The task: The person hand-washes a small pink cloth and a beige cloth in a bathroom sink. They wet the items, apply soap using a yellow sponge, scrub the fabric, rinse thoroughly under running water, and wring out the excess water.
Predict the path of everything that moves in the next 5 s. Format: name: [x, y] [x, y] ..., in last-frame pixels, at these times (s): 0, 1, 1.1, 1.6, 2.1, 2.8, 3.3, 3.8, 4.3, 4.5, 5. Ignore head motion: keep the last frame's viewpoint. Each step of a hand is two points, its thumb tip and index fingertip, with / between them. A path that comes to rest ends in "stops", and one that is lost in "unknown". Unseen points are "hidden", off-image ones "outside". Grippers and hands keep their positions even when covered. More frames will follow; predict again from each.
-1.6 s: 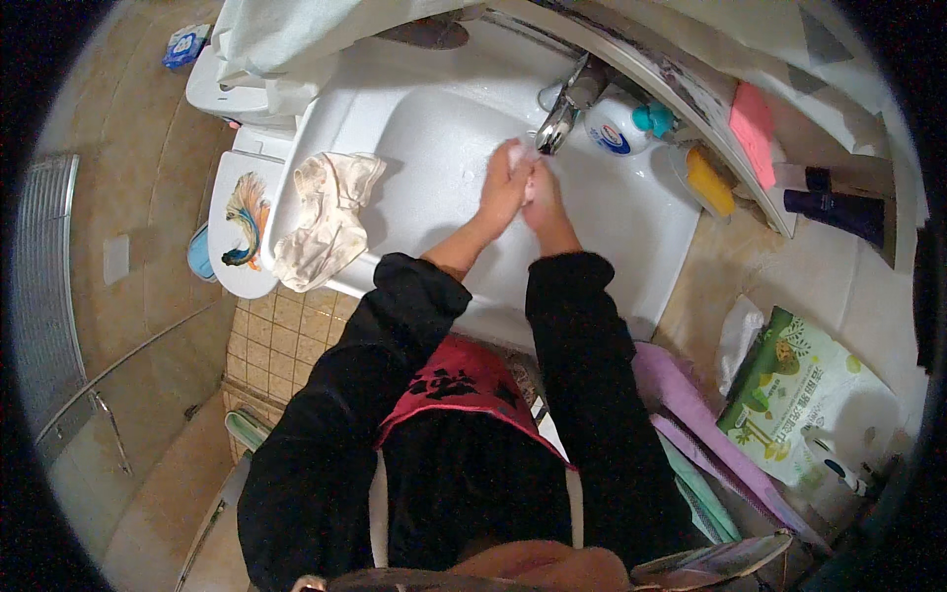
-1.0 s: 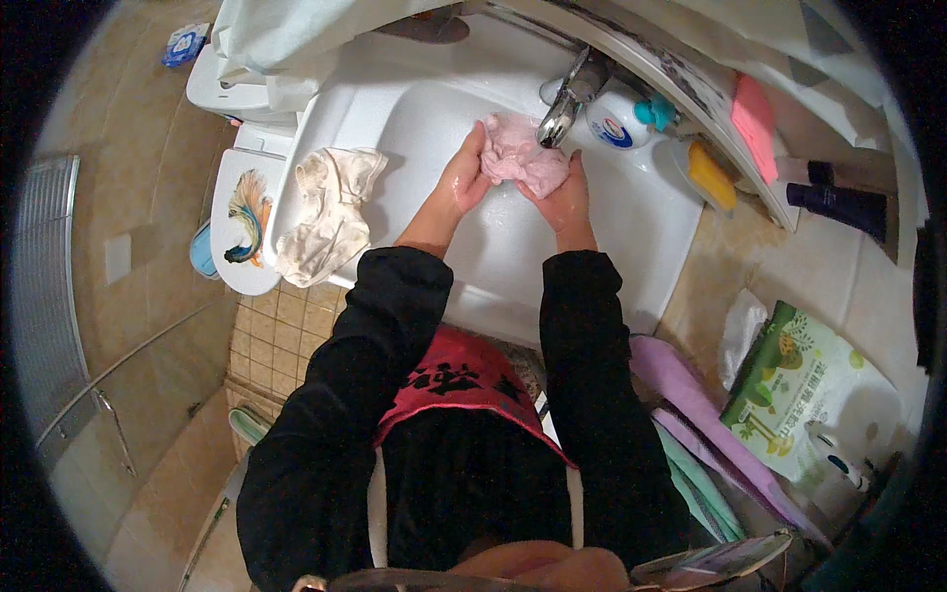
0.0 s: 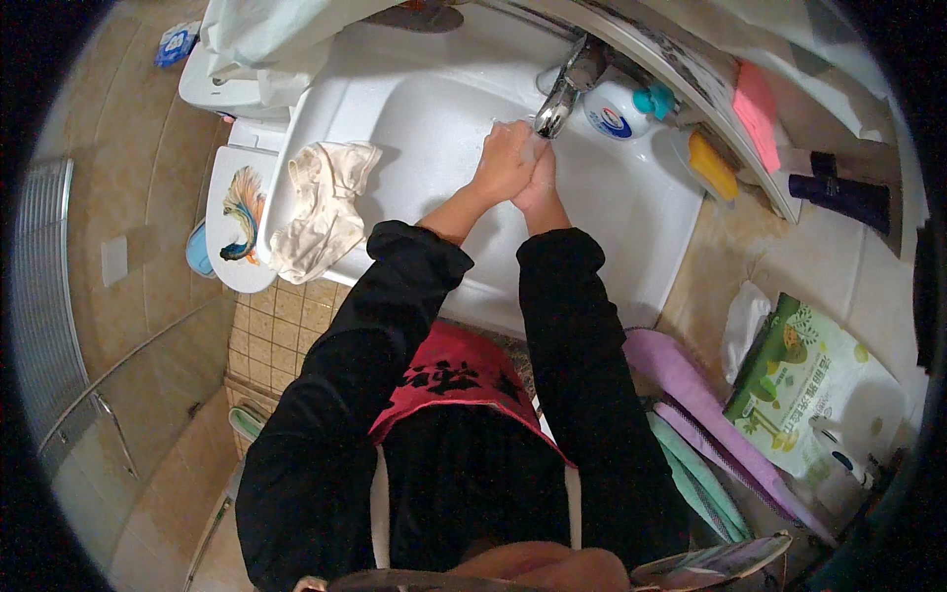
small pink cloth: [527, 151] [516, 157] [522, 168] [502, 160] [522, 143] [620, 104] [512, 171] [516, 157] [518, 160] [522, 143] [520, 144]
left hand: [541, 142]/[529, 136] [512, 132]/[525, 147] [521, 142]/[526, 150] [496, 134]/[504, 128] [526, 160]/[514, 161] [585, 83]/[600, 78] [507, 142]/[532, 151] [503, 128]/[519, 131] [516, 141]/[528, 151] [523, 129]/[525, 130] [533, 127]/[529, 136]
right hand: [537, 128]/[515, 126] [515, 139]/[518, 149] [527, 136]/[522, 141] [500, 153]/[512, 142] [543, 132]/[518, 128] [599, 80]/[615, 78] [528, 154]/[526, 146] [549, 156]/[532, 157] [526, 142]/[520, 147] [546, 138]/[537, 138] [530, 126]/[514, 123]

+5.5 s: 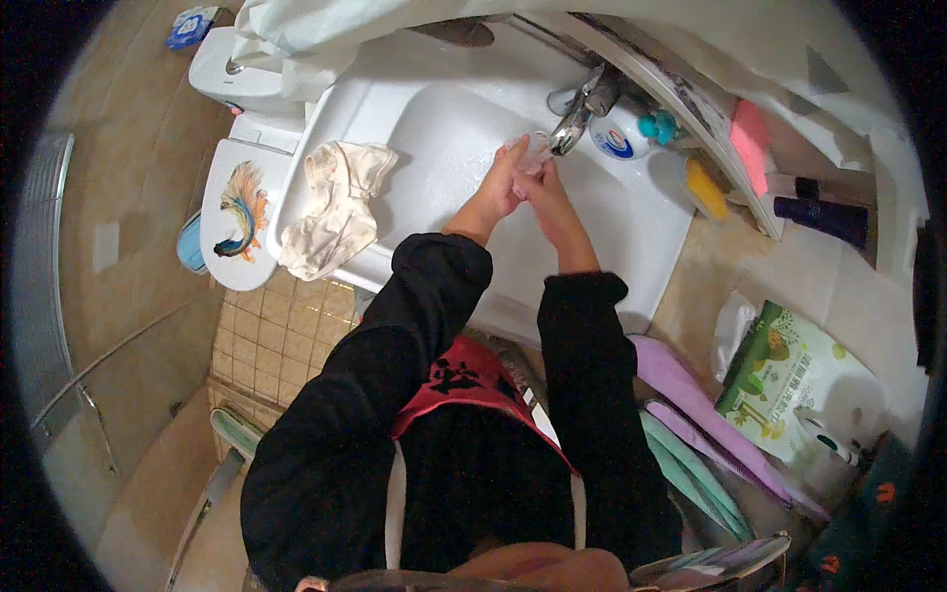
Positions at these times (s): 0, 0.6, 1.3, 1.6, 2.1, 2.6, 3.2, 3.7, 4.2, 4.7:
small pink cloth: [528, 160] [504, 186] [455, 207] [444, 213] [341, 226] stops
beige cloth: [337, 207] [337, 207] [337, 207] [331, 218] [361, 131] [535, 207] [559, 225] [531, 215] [539, 211] [538, 223]
left hand: [524, 140]/[533, 143] [516, 180]/[515, 169] [442, 183]/[439, 163] [330, 178]/[321, 156] [391, 90]/[393, 72] [481, 164]/[502, 95] [505, 245]/[521, 220] [477, 188]/[510, 173] [461, 177]/[490, 150] [473, 229]/[515, 200]
right hand: [519, 173]/[525, 157] [528, 176]/[539, 151] [473, 184]/[459, 175] [454, 192]/[442, 185] [421, 175]/[444, 150] [608, 201]/[580, 183] [592, 214]/[610, 174] [564, 217]/[590, 182] [578, 226]/[595, 190] [586, 216]/[594, 185]

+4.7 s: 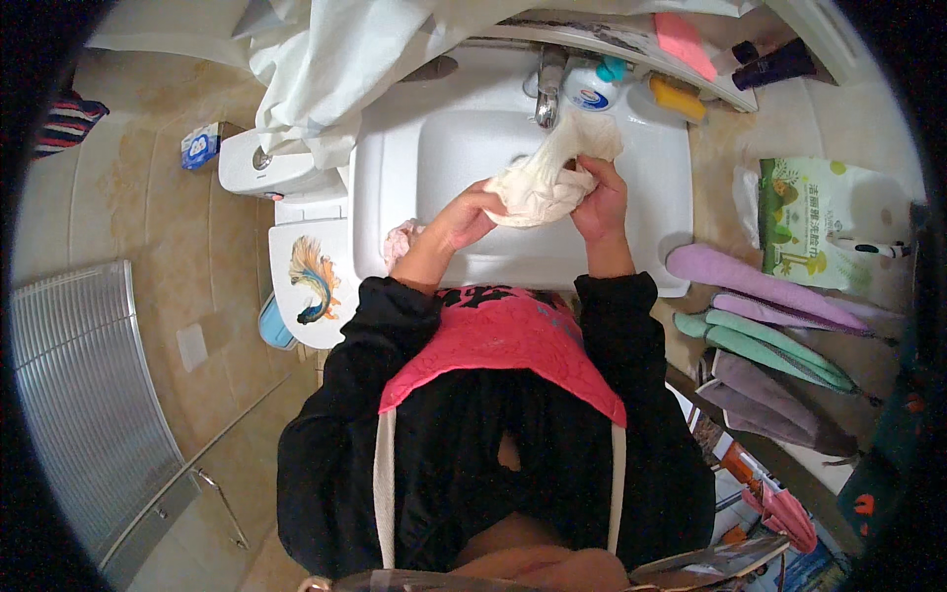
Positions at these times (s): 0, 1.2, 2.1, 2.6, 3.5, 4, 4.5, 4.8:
beige cloth: [547, 178] [538, 157] [517, 140] [510, 144] [531, 157] [528, 165] [545, 156] [525, 137]
yellow soap bar: [678, 98] [678, 98] [678, 98] [678, 98] [678, 98] [668, 94] [654, 115] [559, 145]
left hand: [506, 205]/[530, 174] [530, 145]/[544, 140] [530, 136]/[517, 138] [505, 127]/[516, 127] [538, 148]/[538, 134] [516, 151]/[519, 142] [536, 171]/[542, 123] [540, 130]/[557, 139]
right hand: [584, 161]/[581, 136] [565, 144]/[546, 143] [535, 138]/[525, 137] [514, 131]/[510, 128] [566, 106]/[556, 75] [643, 115]/[670, 81] [631, 111]/[643, 96] [558, 140]/[567, 120]

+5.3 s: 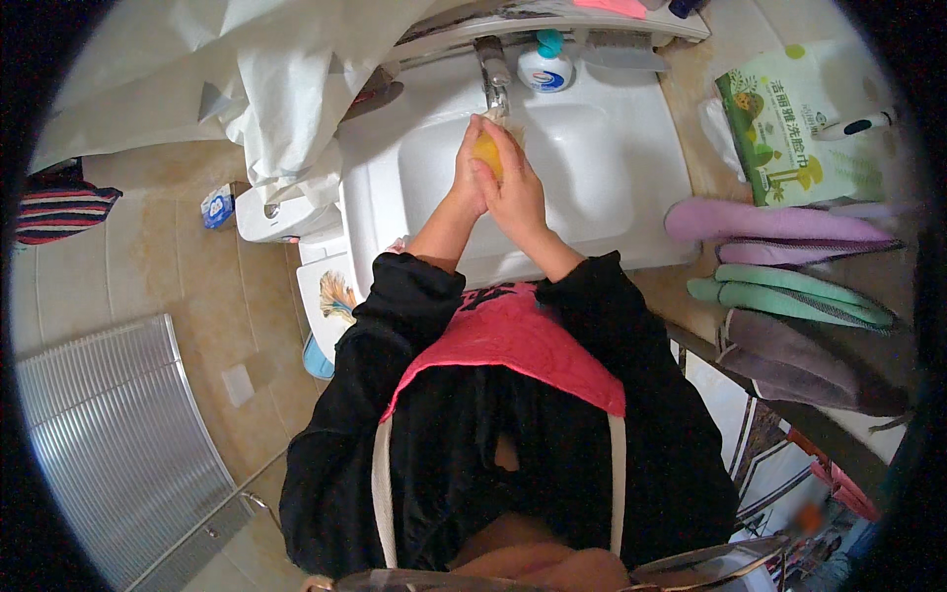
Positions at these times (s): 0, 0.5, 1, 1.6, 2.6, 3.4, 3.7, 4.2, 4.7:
beige cloth: [500, 133] [499, 167] [504, 157] [510, 146] [486, 143] [513, 154] [487, 150] [511, 187] [485, 163]
yellow soap bar: [490, 154] [533, 173] [499, 153] [523, 183] [513, 154] [509, 185] [508, 195] [524, 160] [612, 140]
left hand: [472, 120]/[504, 128] [485, 149]/[512, 144] [481, 149]/[512, 143] [518, 150]/[519, 145] [489, 137]/[517, 143] [523, 154]/[514, 151] [501, 147]/[500, 152] [492, 151]/[522, 152] [485, 146]/[494, 144]
right hand: [480, 164]/[493, 128] [527, 131]/[538, 130] [482, 161]/[497, 123] [546, 131]/[529, 132] [502, 149]/[506, 131] [532, 141]/[505, 138] [519, 152]/[522, 145] [507, 118]/[481, 135] [615, 130]/[612, 121]

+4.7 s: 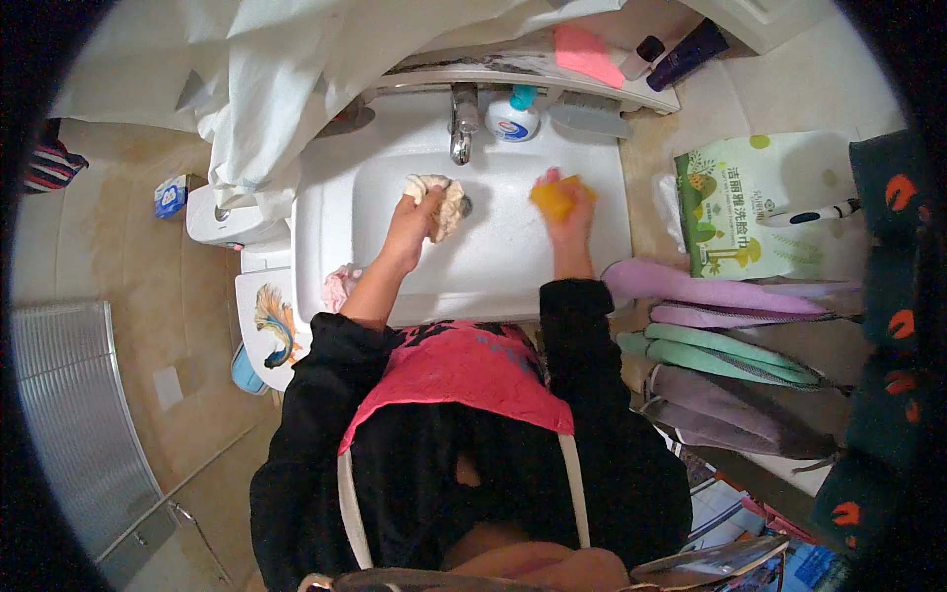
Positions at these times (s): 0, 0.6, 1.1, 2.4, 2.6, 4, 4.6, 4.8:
beige cloth: [438, 204] [448, 199] [445, 223] [460, 206] [467, 233] [451, 205] [448, 223] [439, 191]
yellow soap bar: [562, 197] [595, 114] stops
left hand: [441, 189]/[449, 187] [421, 166]/[440, 162] [444, 209]/[458, 216] [446, 201]/[463, 208] [449, 206]/[467, 216] [442, 171]/[453, 171] [438, 198]/[456, 200] [441, 179]/[456, 185]
right hand: [567, 187]/[565, 178] [599, 144]/[593, 134] [453, 191]/[460, 207] [459, 185]/[457, 201] [455, 189]/[454, 202] [506, 191]/[460, 184] [444, 181]/[441, 195] [440, 186]/[439, 194]

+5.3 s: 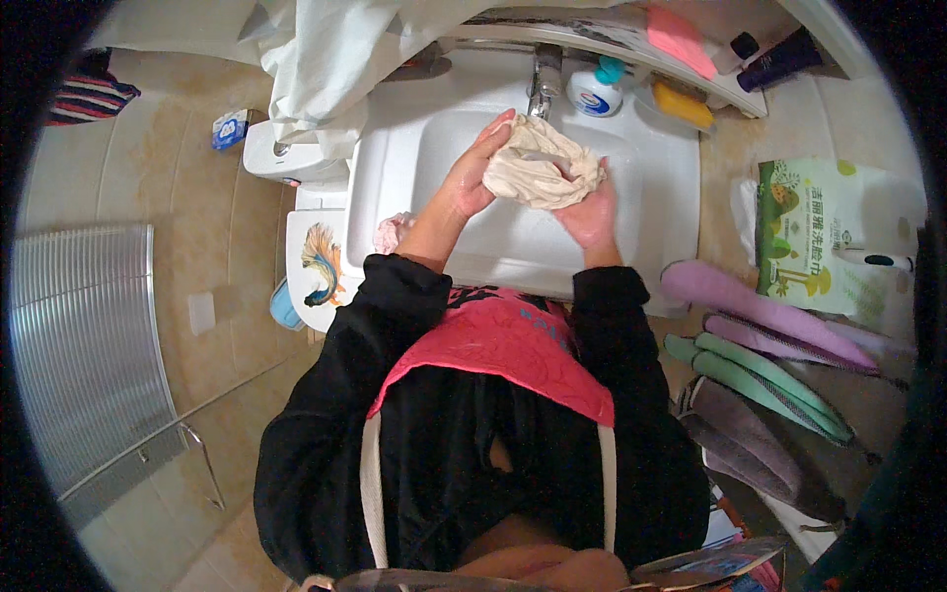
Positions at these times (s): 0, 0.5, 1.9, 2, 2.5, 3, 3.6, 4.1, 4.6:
beige cloth: [542, 163] [524, 177] [519, 176] [525, 188] [521, 168] [523, 169] [529, 179] [507, 167] [539, 172]
left hand: [504, 126]/[517, 119] [509, 163]/[518, 170] [507, 157]/[520, 163] [519, 162]/[527, 170] [506, 157]/[506, 152] [515, 141]/[527, 151] [510, 149]/[525, 156] [501, 149]/[516, 159] [516, 158]/[526, 158]
right hand: [599, 158]/[560, 145] [519, 146]/[518, 161] [512, 149]/[512, 156] [520, 144]/[520, 153] [557, 145]/[533, 137] [510, 135]/[518, 149] [539, 138]/[527, 142] [500, 141]/[507, 157] [574, 145]/[545, 139]

